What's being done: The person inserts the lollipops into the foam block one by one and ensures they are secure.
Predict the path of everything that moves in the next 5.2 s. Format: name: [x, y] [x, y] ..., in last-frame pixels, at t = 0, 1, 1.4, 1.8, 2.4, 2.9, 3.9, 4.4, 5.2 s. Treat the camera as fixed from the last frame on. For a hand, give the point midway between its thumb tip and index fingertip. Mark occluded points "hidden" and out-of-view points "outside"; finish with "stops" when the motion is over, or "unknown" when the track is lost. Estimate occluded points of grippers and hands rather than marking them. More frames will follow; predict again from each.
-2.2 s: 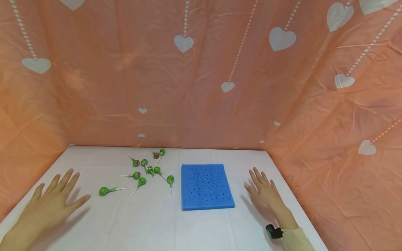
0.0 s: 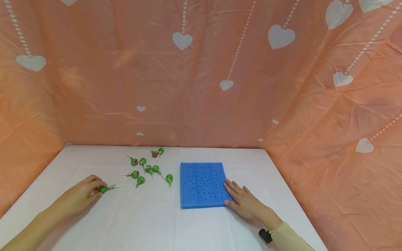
green wrapped lollipop: [104, 190] [104, 188] [108, 181] [117, 171] [137, 164] [150, 163] [172, 163] [178, 164] [187, 166]
left hand: [102, 192] [102, 190] [106, 182] [115, 173] [135, 166] [148, 164] [170, 164] [178, 165] [187, 167]

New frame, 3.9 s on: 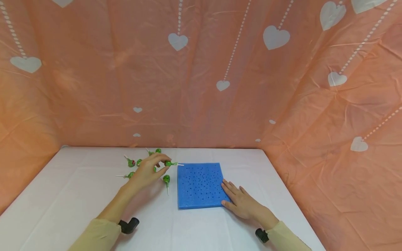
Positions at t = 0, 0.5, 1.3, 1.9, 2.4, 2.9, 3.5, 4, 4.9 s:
green wrapped lollipop: [169, 164] [175, 165] [184, 166] [187, 169] stops
left hand: [167, 165] [175, 166] [184, 167] [187, 169] [187, 170] [187, 171] [187, 171] [183, 165] [165, 172]

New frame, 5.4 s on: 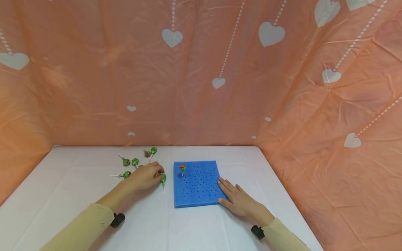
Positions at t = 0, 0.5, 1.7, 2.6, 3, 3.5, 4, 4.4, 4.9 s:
green wrapped lollipop: [163, 179] [163, 178] [166, 177] [176, 170] [183, 166] [189, 163] stops
left hand: [161, 176] [162, 178] [164, 175] [174, 168] [182, 165] [187, 162] [189, 163] stops

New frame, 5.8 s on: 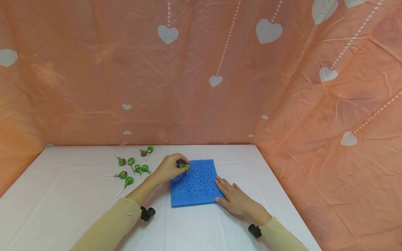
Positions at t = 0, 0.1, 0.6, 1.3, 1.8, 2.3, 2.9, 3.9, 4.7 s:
green wrapped lollipop: [145, 169] [145, 169] [145, 169] [145, 169] [145, 169] [145, 169] [145, 169] [146, 166] [154, 163]
left hand: [186, 167] [186, 168] [187, 168] [176, 158] [154, 157] [143, 164] [142, 169] [145, 166] [153, 163]

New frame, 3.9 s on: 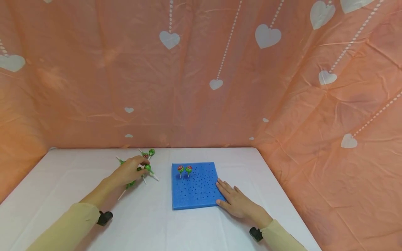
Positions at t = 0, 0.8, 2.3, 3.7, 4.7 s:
green wrapped lollipop: [148, 168] [156, 165] [190, 157] [198, 165] [198, 168]
left hand: [146, 168] [154, 165] [189, 157] [197, 165] [197, 168]

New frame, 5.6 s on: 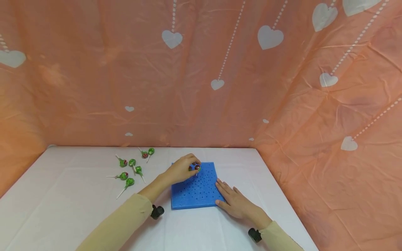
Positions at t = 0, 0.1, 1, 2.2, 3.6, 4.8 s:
green wrapped lollipop: [129, 183] [129, 183] hidden [130, 182] [132, 181] [158, 172]
left hand: [197, 168] [197, 167] [162, 165] [130, 183] [132, 182] [157, 173]

